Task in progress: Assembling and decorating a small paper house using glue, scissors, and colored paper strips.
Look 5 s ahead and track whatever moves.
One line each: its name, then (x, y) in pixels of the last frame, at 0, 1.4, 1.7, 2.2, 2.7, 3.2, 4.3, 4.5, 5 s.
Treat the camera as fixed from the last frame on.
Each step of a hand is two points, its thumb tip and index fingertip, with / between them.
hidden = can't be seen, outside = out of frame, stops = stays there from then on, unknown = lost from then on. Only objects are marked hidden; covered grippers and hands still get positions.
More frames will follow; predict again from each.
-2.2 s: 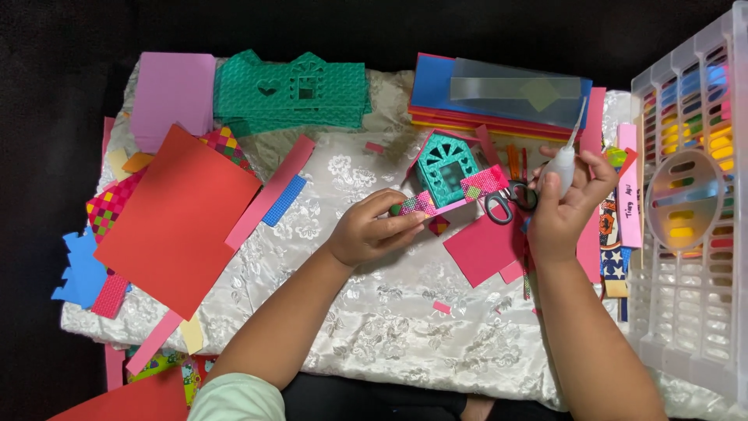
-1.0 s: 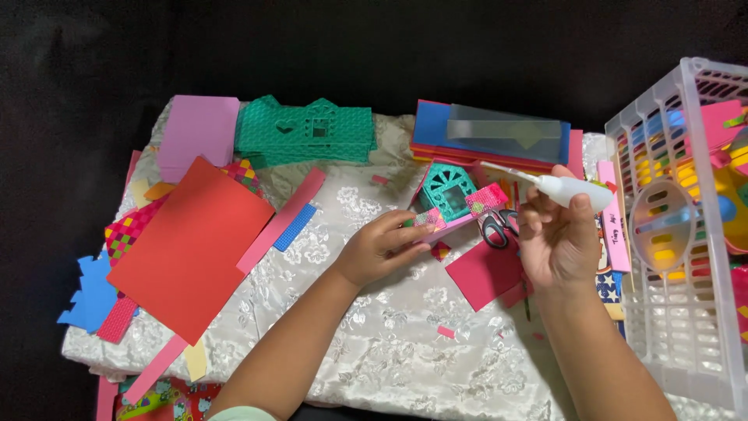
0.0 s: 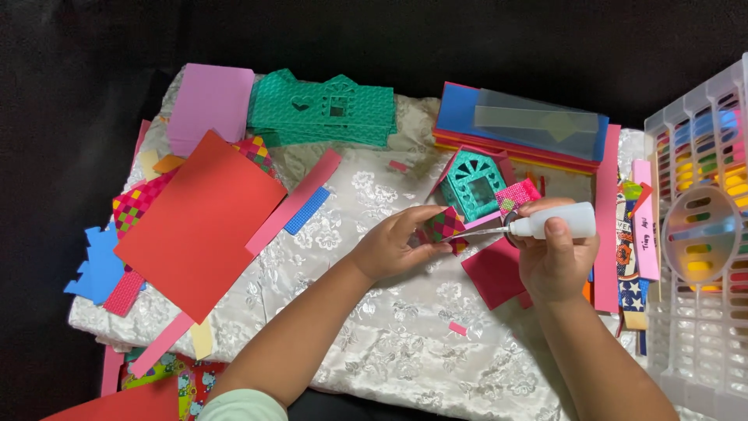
white glue bottle with thin nozzle: (557, 221) (541, 226) (547, 224) (560, 218) (567, 215) (576, 214) (552, 224) (550, 224) (619, 194)
right hand: (560, 219)/(536, 212) (538, 223)/(522, 217) (546, 221)/(528, 212) (555, 216)/(537, 209) (560, 215)/(553, 202) (570, 214)/(564, 202) (546, 219)/(532, 212) (547, 222)/(531, 212) (629, 193)/(615, 184)

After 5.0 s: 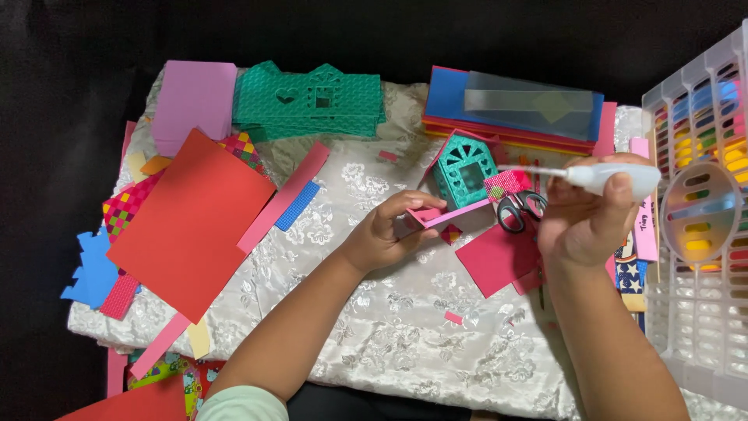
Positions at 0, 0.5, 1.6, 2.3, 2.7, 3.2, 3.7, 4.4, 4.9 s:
white glue bottle with thin nozzle: (615, 179) (579, 167) (562, 160) stops
left hand: (436, 238)/(421, 205) (427, 227)/(414, 173) (423, 226)/(435, 205) (425, 225)/(435, 198) (424, 224)/(435, 197) (424, 225)/(437, 201) (423, 226)/(439, 212) (425, 232)/(445, 217) (423, 231)/(445, 218)
right hand: (625, 178)/(611, 169) (565, 170)/(584, 153) (472, 221)/(463, 209) (469, 212)/(448, 217) (471, 208)/(445, 210) (469, 209)/(444, 211) (475, 216)/(456, 215) (479, 208)/(473, 184) (477, 212)/(494, 170)

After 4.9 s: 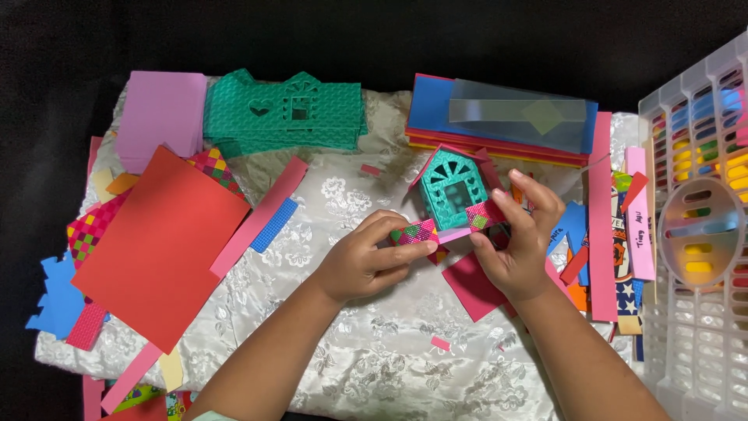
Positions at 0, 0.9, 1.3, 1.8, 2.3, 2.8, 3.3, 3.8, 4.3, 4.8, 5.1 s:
teal paper house with pink roof and base: (452, 194) (450, 190) (445, 197) (447, 198) (368, 180) (428, 196) (429, 198) (430, 200) (413, 186) (423, 193) (433, 200)
small pink paper scrap: hidden hidden hidden hidden hidden (468, 266) (458, 254) (460, 254) (498, 228) hidden hidden
left hand: (411, 255)/(434, 244) (422, 253)/(440, 244) (426, 256)/(436, 245) (425, 263)/(441, 254) (335, 197)/(282, 162) (416, 264)/(412, 240) (417, 269)/(419, 247) (417, 271)/(420, 248) (403, 235)/(408, 226) (417, 251)/(421, 248) (400, 291)/(423, 248)
right hand: (470, 235)/(489, 189) (482, 223)/(492, 176) (477, 228)/(485, 181) (508, 230)/(525, 172) (443, 258)/(439, 251) (473, 272)/(471, 267) (459, 258)/(460, 256) (461, 260)/(463, 258) (510, 227)/(501, 226) (484, 214)/(485, 170) (522, 217)/(477, 210)

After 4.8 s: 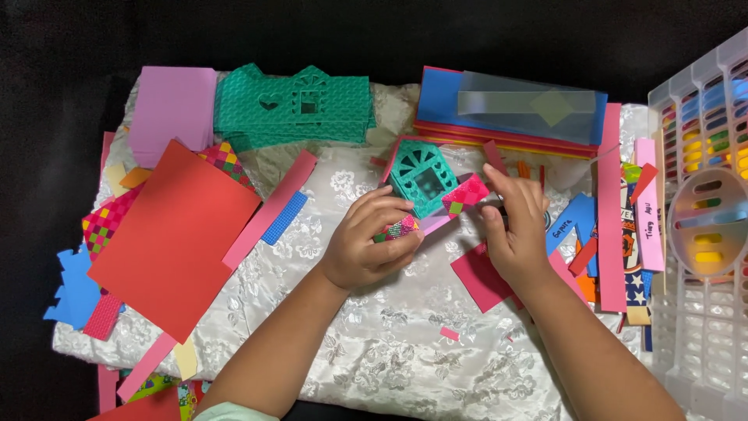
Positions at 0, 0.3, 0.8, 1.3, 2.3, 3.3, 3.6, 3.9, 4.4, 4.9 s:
teal paper house with pink roof and base: (424, 187) (434, 194) (414, 174) (433, 161) (422, 184) stops
blue textured paper rectangle: hidden hidden hidden hidden hidden hidden (616, 225) (637, 223) (507, 244) (509, 246)
long pink paper strip: (610, 207) (610, 207) (610, 207) (610, 207) (610, 207) (637, 237) (663, 275) (620, 261) (620, 261) (625, 233)
left hand: (419, 244)/(423, 240) (403, 283)/(425, 240) (388, 223)/(372, 176) (375, 227)/(404, 211) (332, 167)/(345, 141) (321, 176)/(339, 154) (322, 175)/(340, 153) (322, 173)/(341, 150) (315, 178)/(333, 154) (491, 318)/(504, 294)
right hand: (486, 206)/(486, 163) (524, 209)/(478, 203) (484, 202)/(475, 180) (509, 215)/(468, 204) (591, 218)/(598, 215) (599, 229)/(610, 232) (652, 225)/(646, 225) (672, 223)/(666, 223) (559, 234)/(581, 223) (590, 240)/(599, 207)

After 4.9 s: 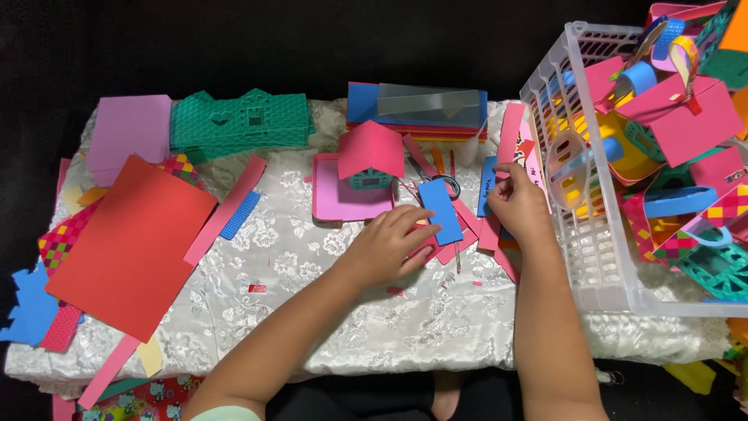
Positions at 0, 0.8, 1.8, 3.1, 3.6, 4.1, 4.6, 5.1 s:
blue textured paper rectangle: (441, 212) (439, 228) (430, 212) (429, 211) (427, 205) stops
blue strip with handwritten label: (487, 187) (508, 170) (437, 211) (438, 212) (437, 208) stops
long pink paper strip: (504, 164) (529, 127) (508, 163) stops
left hand: (431, 248)/(437, 228) (443, 227)/(450, 206) (422, 219)/(425, 191) (418, 216)/(428, 190) (414, 208)/(426, 184) stops
right hand: (496, 197)/(497, 173) (517, 184)/(527, 156) (441, 222)/(442, 180) (420, 252)/(431, 184) (422, 246)/(439, 178) stops

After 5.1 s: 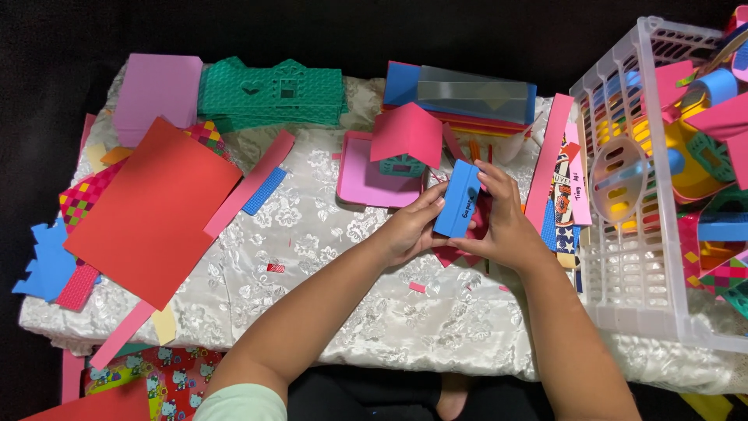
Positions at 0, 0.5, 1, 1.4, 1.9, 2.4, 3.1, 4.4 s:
blue textured paper rectangle: (452, 198) (453, 195) (461, 212) (462, 196) (457, 214) (452, 214) (452, 205) (457, 205)
blue strip with handwritten label: (466, 202) (466, 198) (468, 221) (459, 209) (467, 213) (461, 213) (463, 206) (467, 207)
left hand: (440, 200)/(454, 180) (463, 226)/(462, 186) (453, 239)/(467, 209) (447, 211)/(449, 171) (456, 226)/(462, 196) (455, 215)/(466, 197) (443, 210)/(457, 188) (442, 214)/(458, 202)
right hand: (447, 240)/(474, 173) (448, 228)/(472, 175) (479, 210)/(484, 170) (480, 210)/(478, 187) (473, 231)/(470, 171) (459, 239)/(486, 181) (435, 249)/(463, 201) (442, 248)/(458, 198)

